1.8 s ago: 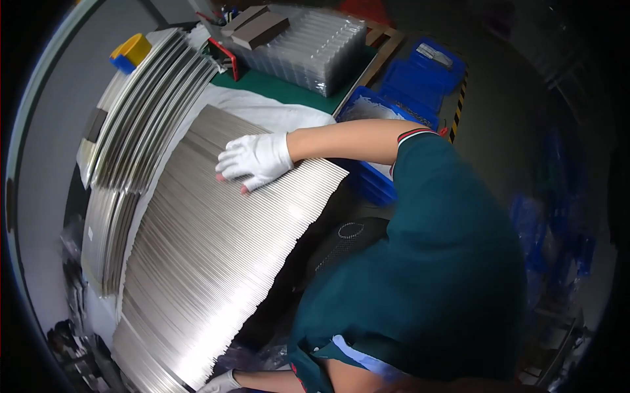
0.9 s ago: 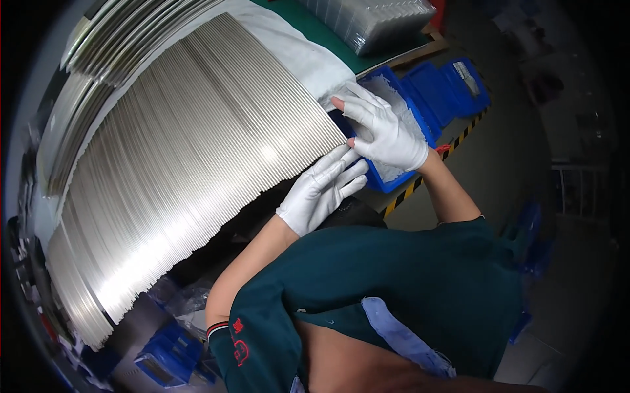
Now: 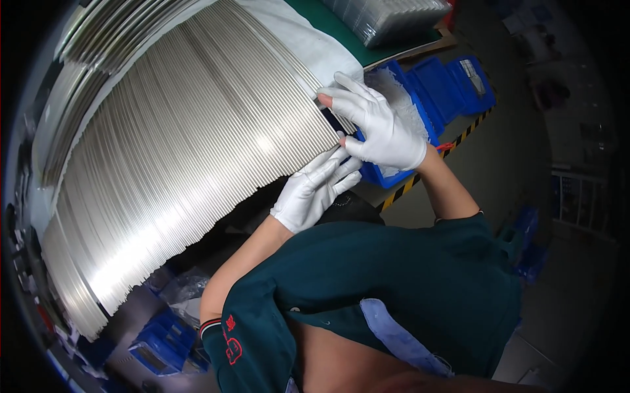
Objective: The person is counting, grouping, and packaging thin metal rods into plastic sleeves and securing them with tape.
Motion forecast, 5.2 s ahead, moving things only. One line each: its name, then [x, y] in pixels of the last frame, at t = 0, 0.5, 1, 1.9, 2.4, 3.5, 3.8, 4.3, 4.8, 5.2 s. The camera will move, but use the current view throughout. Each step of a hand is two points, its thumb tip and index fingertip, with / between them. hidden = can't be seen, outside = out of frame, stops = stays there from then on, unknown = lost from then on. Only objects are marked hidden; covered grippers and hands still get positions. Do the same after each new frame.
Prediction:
small batch of thin metal rods: [287, 63] [285, 64] [285, 63] [278, 67] [277, 70] [275, 78] [272, 79] [269, 81] [264, 82] [260, 84]
left hand: [332, 159]/[344, 144] [326, 164]/[337, 145] [320, 167]/[331, 149] [310, 174]/[323, 158] [305, 179]/[318, 162] [291, 187]/[302, 167] [289, 189]/[300, 167] [286, 190]/[295, 170] [282, 192]/[289, 172] [279, 193]/[286, 174]
right hand: [345, 131]/[324, 99] [344, 133]/[314, 100] [339, 138]/[308, 107] [326, 144]/[291, 115] [321, 146]/[286, 116] [306, 156]/[272, 130] [304, 155]/[266, 134] [294, 160]/[256, 139] [286, 164]/[249, 144] [281, 167]/[245, 147]

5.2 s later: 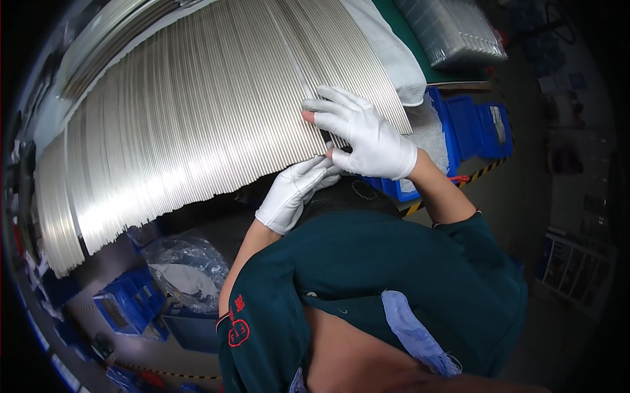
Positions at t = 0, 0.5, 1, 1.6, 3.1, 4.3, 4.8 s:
small batch of thin metal rods: [343, 63] [336, 62] [332, 62] [326, 64] [307, 62] [318, 59] [314, 56]
left hand: [324, 168]/[329, 155] [318, 168]/[322, 154] [311, 168]/[318, 154] [303, 171]/[312, 157] [300, 154]/[319, 165] [285, 146]/[322, 153] [285, 146]/[317, 152]
right hand: [334, 144]/[310, 113] [327, 144]/[298, 116] [325, 144]/[296, 116] [315, 147]/[282, 121] [303, 147]/[275, 115] unknown

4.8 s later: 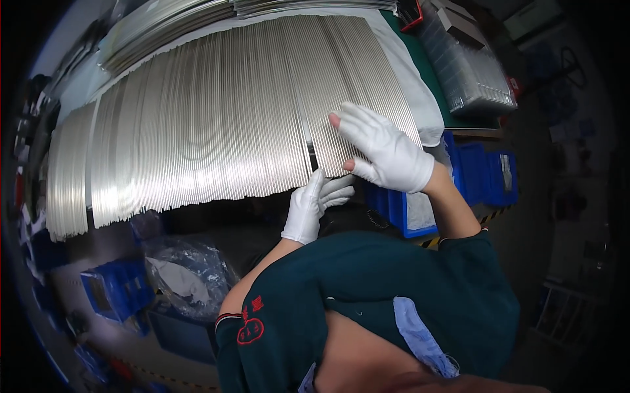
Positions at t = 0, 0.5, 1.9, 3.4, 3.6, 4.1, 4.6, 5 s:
left hand: [314, 166]/[340, 177] [313, 168]/[338, 178] [315, 170]/[344, 178] [321, 180]/[329, 167] [309, 184]/[324, 173] [312, 190]/[325, 182] [309, 192]/[319, 182] [304, 192]/[314, 181]
right hand: [344, 164]/[336, 113] [321, 176]/[312, 139] [303, 85]/[296, 56] [323, 107]/[313, 75] [322, 150]/[299, 107] [327, 171]/[291, 135] [325, 172]/[291, 137] unknown

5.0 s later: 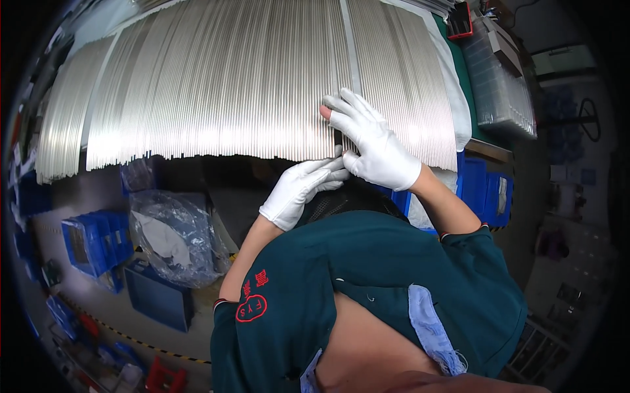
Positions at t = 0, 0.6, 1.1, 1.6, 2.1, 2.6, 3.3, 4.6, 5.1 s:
left hand: [328, 167]/[336, 158] [318, 168]/[330, 161] [309, 169]/[320, 163] [302, 168]/[312, 161] [298, 169]/[310, 161] [293, 168]/[304, 159] [286, 166]/[300, 157] [273, 162]/[288, 147] [268, 162]/[280, 146]

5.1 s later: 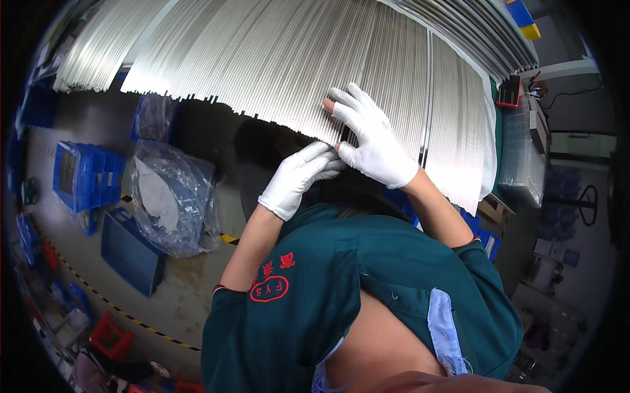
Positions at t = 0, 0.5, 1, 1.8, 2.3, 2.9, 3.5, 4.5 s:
wide row of thin metal rods: [295, 53] [294, 53] [292, 53] [289, 52] [288, 50] [285, 48] [284, 45] [284, 42]

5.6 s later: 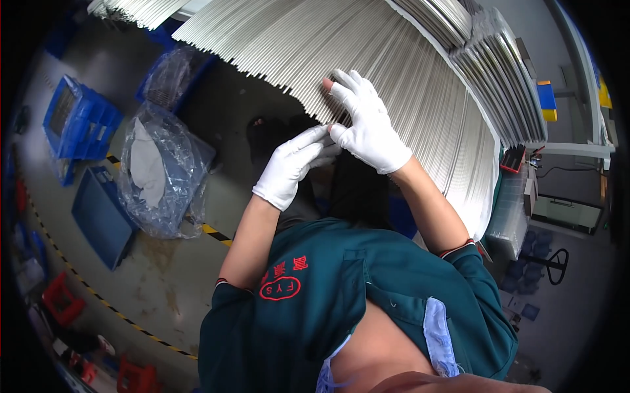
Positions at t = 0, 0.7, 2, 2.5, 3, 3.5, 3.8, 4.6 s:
wide row of thin metal rods: [358, 57] [359, 53] [354, 47] [353, 44] [352, 41] [351, 37] [350, 35] [346, 30]
left hand: [319, 142]/[328, 127] [311, 135]/[320, 121] [301, 129]/[311, 112] [298, 125]/[308, 107] [294, 122]/[304, 104] [293, 117]/[303, 98] [290, 112]/[301, 95] [283, 106]/[293, 91]
right hand: [338, 126]/[332, 82] [331, 119]/[325, 75] [320, 109]/[309, 64] [318, 104]/[306, 62] [317, 100]/[307, 58] [310, 90]/[303, 50] [310, 88]/[299, 47] [302, 87]/[291, 43]

